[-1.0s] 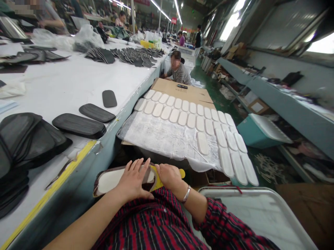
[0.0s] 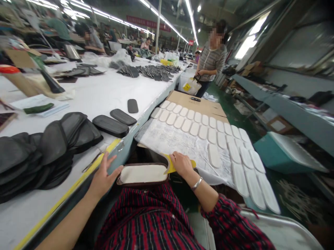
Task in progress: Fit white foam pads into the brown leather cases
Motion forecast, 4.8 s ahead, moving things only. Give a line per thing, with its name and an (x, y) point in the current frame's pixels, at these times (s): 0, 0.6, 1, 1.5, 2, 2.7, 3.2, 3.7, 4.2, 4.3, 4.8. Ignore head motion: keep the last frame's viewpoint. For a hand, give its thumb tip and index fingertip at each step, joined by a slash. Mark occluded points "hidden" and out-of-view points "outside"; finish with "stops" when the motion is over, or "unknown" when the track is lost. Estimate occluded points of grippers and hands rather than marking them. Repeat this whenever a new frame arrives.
brown leather case with white foam pad: (143, 174) (146, 177) (147, 179) (147, 177) (145, 177) (146, 175) (145, 178) (146, 176) (150, 176) (147, 175) (146, 174)
yellow forked plastic tool: (176, 164) (140, 160) (135, 160) (144, 165) (180, 201) (161, 196) (127, 205) (116, 210) (124, 207) (123, 207) (144, 201)
left hand: (124, 167)/(110, 153) (110, 171)/(127, 167) (117, 174)/(125, 172) (122, 169)/(128, 166) (127, 170)/(132, 164) (118, 163)/(132, 164) (107, 167)/(129, 164) (118, 158)/(132, 164) (125, 159)/(132, 167) (131, 160)/(132, 167) (131, 161)/(131, 158)
right hand: (172, 155)/(174, 159) (124, 161)/(132, 160) (120, 166)/(128, 164) (132, 162)/(140, 163) (176, 194)/(176, 195) (155, 188)/(155, 195) (128, 194)/(124, 199) (123, 194)/(117, 201) (127, 191)/(122, 198) (128, 192)/(123, 198) (141, 197)/(141, 197)

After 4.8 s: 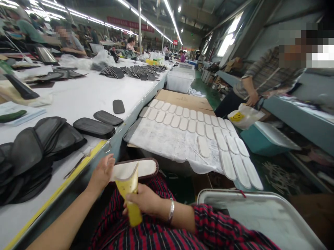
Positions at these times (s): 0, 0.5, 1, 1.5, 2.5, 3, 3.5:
yellow forked plastic tool: (131, 197) (160, 183) (162, 177) (173, 167) (161, 176) hidden hidden
left hand: (115, 160)/(116, 157) (150, 193)/(150, 158) (152, 186)/(150, 153) (145, 186)/(143, 157) (123, 178)/(127, 165) unknown
right hand: (127, 193)/(128, 193) (157, 179)/(161, 188) (157, 172)/(164, 180) (172, 161)/(170, 166) (150, 175)/(150, 183) (148, 189)/(151, 169) (148, 185)/(142, 160)

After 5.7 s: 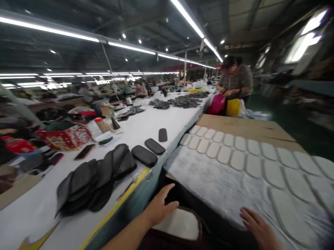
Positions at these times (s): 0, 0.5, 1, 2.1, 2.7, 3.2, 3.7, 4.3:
brown leather case with white foam pad: (176, 224) (176, 224) (176, 224) (174, 231) (175, 232) (176, 233) (176, 232) (173, 231)
oval dark brown leather panel: (64, 193) (61, 192) outside (174, 221) stops
left hand: (175, 203)/(173, 185) (87, 187)/(75, 174) (17, 213)/(17, 206) (145, 210)/(142, 223) (145, 210)/(141, 222) (145, 211)/(141, 221) (146, 211)/(141, 222) (146, 209)/(141, 220)

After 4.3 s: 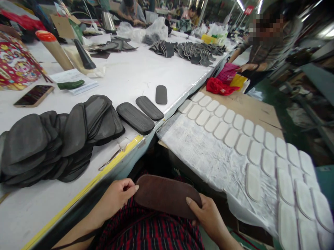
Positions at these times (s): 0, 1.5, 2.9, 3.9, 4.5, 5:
brown leather case with white foam pad: (168, 203) (173, 194) (180, 206) (175, 192) (184, 200) (183, 207)
left hand: (140, 185)/(133, 195) (180, 213)/(183, 197) (180, 216)/(190, 215) (184, 202)/(182, 184) (189, 195)/(195, 192) (183, 210)/(193, 193)
right hand: (187, 197)/(186, 203) (200, 200)/(201, 210) (195, 204)/(198, 214) (190, 189)/(191, 190) (196, 209)/(195, 194) (202, 212)/(196, 196)

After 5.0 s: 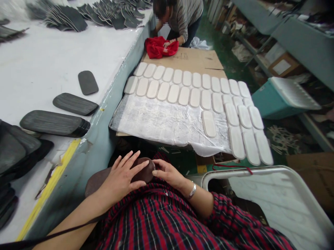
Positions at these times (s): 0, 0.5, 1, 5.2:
brown leather case with white foam pad: (120, 182) (121, 183) (121, 186) outside
oval dark brown leather panel: (120, 178) (120, 176) (119, 179) outside
left hand: (142, 180)/(147, 162) (110, 198)/(115, 187) (99, 207)/(85, 186) unknown
right hand: (153, 173)/(150, 163) (159, 176)/(156, 161) (154, 183)/(141, 176) outside

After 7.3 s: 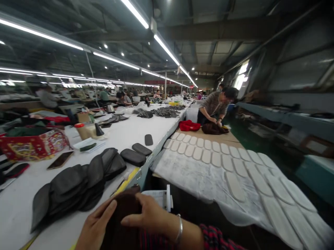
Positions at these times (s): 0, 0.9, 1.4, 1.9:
brown leather case with white foam pad: (123, 222) (129, 211) (125, 215) (128, 216)
oval dark brown leather panel: (123, 219) (127, 209) (121, 216) (127, 216)
left hand: (114, 203)/(118, 195) (132, 217)/(139, 186) (135, 231)/(138, 196) (127, 199)/(135, 191)
right hand: (119, 227)/(123, 205) (133, 200)/(137, 195) (129, 219)/(135, 220) (132, 194)/(137, 197)

